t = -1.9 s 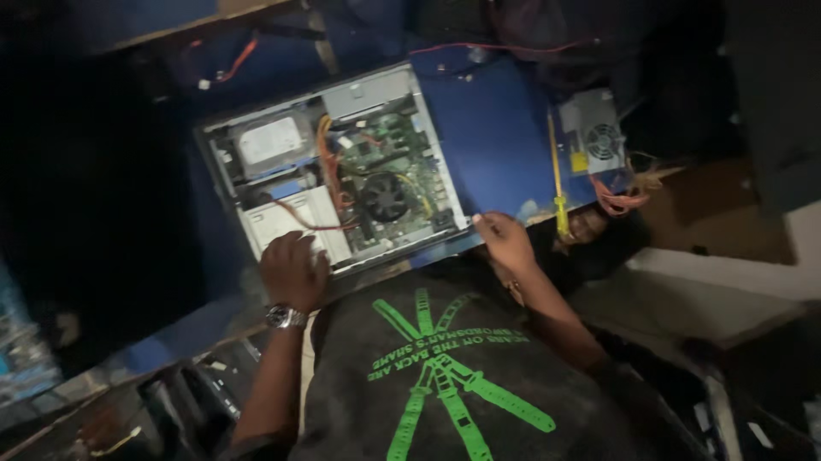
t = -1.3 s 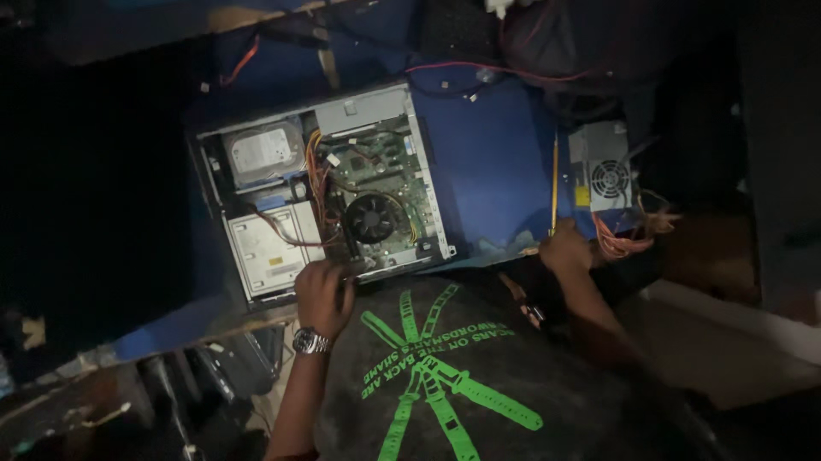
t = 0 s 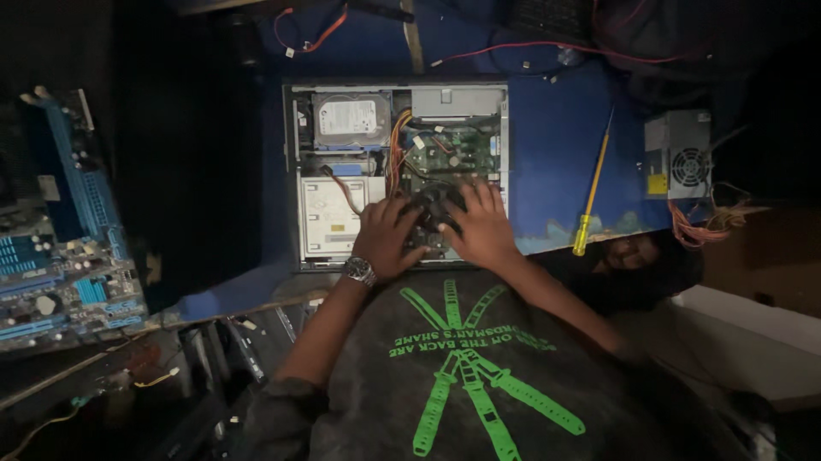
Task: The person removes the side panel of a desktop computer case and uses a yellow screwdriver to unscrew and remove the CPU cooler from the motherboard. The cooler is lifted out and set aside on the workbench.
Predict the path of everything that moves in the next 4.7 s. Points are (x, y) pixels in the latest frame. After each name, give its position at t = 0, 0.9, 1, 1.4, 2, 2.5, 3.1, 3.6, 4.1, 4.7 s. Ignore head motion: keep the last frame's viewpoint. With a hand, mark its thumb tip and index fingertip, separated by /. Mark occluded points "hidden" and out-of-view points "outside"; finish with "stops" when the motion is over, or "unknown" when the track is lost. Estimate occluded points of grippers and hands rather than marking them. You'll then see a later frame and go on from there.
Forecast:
left hand: (426, 252)/(418, 210) (423, 229)/(414, 195) (422, 230)/(415, 195) (421, 223)/(415, 193) (438, 241)/(420, 184) (445, 224)/(418, 167) (443, 216)/(416, 161) (445, 216)/(419, 162) (421, 178)/(424, 167) outside/(572, 454)
right hand: (443, 228)/(445, 204) (454, 201)/(466, 201) (455, 201)/(466, 201) (480, 186)/(476, 185) (496, 199)/(489, 179) (487, 176)/(479, 163) (441, 204)/(445, 182) (454, 190)/(455, 185) (478, 191)/(486, 190) (486, 182)/(490, 172)

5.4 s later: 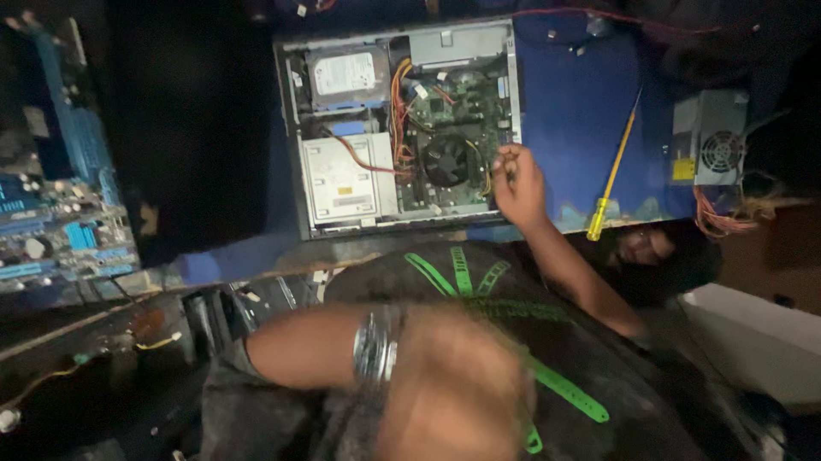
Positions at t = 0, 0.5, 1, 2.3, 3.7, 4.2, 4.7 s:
left hand: (475, 432)/(516, 447) (445, 199)/(444, 162) (449, 198)/(448, 176) (447, 200)/(452, 175) (449, 197)/(448, 174) (446, 196)/(444, 172) (445, 196)/(442, 172)
right hand: (498, 162)/(505, 149) (481, 176)/(486, 162) (453, 193)/(456, 157) (452, 194)/(462, 156) (455, 197)/(459, 152) (453, 200)/(457, 160) (453, 196)/(458, 147)

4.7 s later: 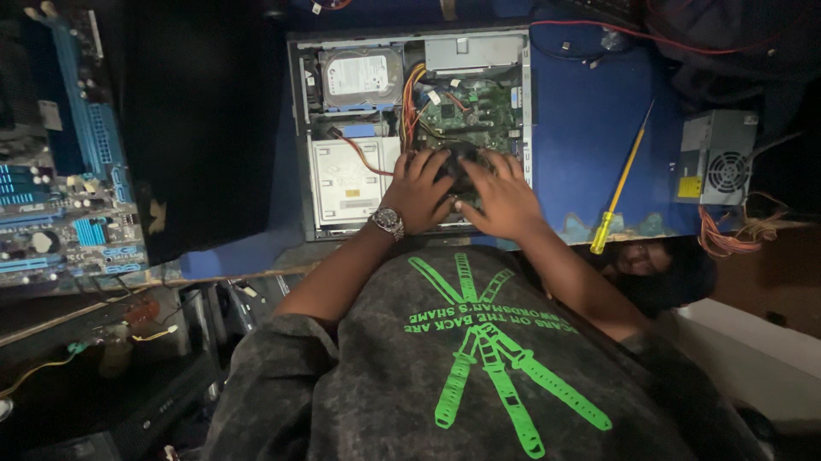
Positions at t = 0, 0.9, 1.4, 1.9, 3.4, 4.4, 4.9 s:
left hand: (451, 204)/(449, 180) (450, 203)/(446, 173) (447, 205)/(446, 184) (440, 205)/(444, 178) (443, 207)/(446, 184) (444, 208)/(439, 180) (428, 194)/(433, 176)
right hand: (459, 204)/(466, 156) (482, 182)/(482, 171) (484, 194)/(487, 182) (456, 184)/(458, 165) (461, 186)/(451, 168) (483, 138)/(500, 153) (585, 218)/(624, 208)

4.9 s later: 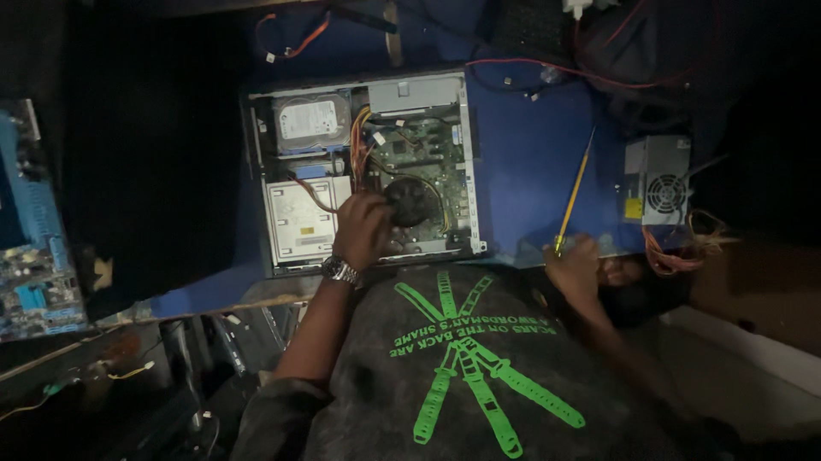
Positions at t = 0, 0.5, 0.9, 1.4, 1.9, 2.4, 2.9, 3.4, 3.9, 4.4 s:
yellow screwdriver: (572, 202) (576, 213) (618, 214) (666, 267) (520, 265) (434, 223) (429, 224) (424, 230) (412, 243) (414, 251)
left hand: (388, 225)/(390, 208) (380, 222)/(377, 194) (385, 222)/(379, 189) (366, 218)/(366, 205) (427, 234)/(440, 219) (448, 230)/(465, 221) (446, 226)/(459, 220) (443, 228)/(453, 217) (439, 237)/(448, 225) (453, 232)/(457, 214)
right hand: (544, 240)/(581, 229) (555, 247)/(567, 250) (623, 228)/(626, 223) (714, 267)/(718, 243) (606, 274)/(566, 253) (493, 239)/(476, 220) (482, 243)/(465, 223) (479, 239)/(464, 222) (447, 238)/(460, 256) (444, 238)/(463, 230)

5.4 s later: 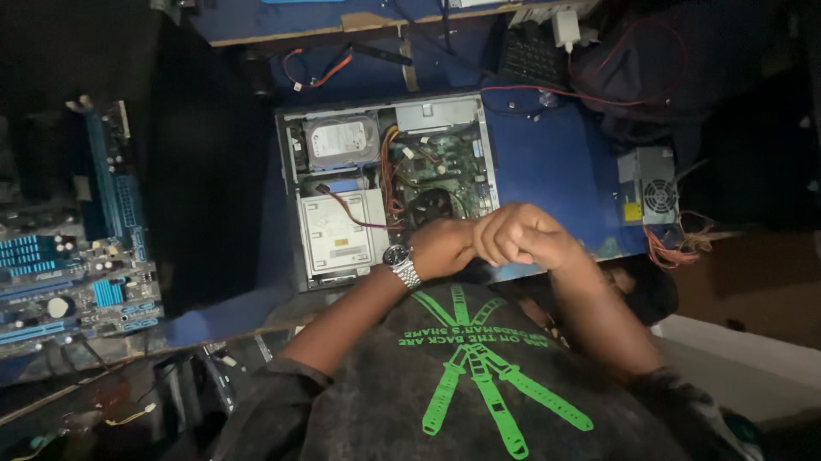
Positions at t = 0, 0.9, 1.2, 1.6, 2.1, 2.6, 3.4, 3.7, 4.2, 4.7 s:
yellow screwdriver: (500, 237) (497, 232) (503, 235) (504, 232) (492, 221) (502, 221) (506, 226) (503, 211) (510, 234) (511, 234)
left hand: (484, 250)/(486, 243) (483, 236)/(482, 224) (488, 246)/(492, 237) (484, 238)/(484, 227) (480, 232)/(476, 220) (482, 235)/(487, 224) (486, 235)/(478, 222) (487, 227)/(487, 216) (481, 242)/(492, 232) (482, 241)/(496, 232)
right hand: (520, 224)/(530, 255) (511, 237)/(503, 235) (513, 240)/(520, 251) (472, 251)/(507, 229) (501, 235)/(511, 217) (519, 219)/(501, 221) (498, 229)/(504, 218) (543, 183)/(505, 209) (529, 216)/(518, 229) (549, 242)/(518, 238)

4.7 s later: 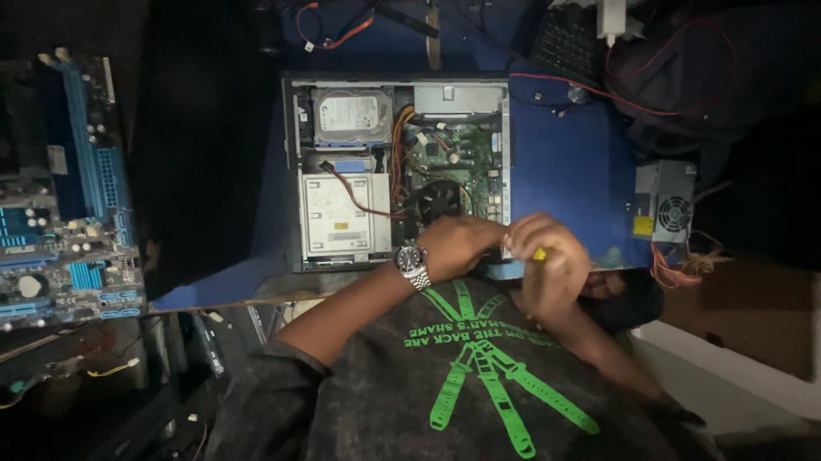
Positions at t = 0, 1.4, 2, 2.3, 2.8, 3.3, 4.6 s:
yellow screwdriver: (525, 250) (496, 169) (467, 160) (458, 163) (449, 149) (456, 155) (458, 157)
left hand: (489, 244)/(505, 236) (463, 185)/(473, 173) (443, 185)/(450, 178) (442, 183)/(446, 171) (441, 176)/(444, 166) (452, 177)/(450, 163) (440, 179)/(441, 166)
right hand: (565, 266)/(530, 254) (485, 157)/(494, 180) (443, 145)/(459, 168) (445, 159)/(462, 157) (450, 106)/(443, 151) (450, 111)/(478, 159) (455, 130)/(477, 167)

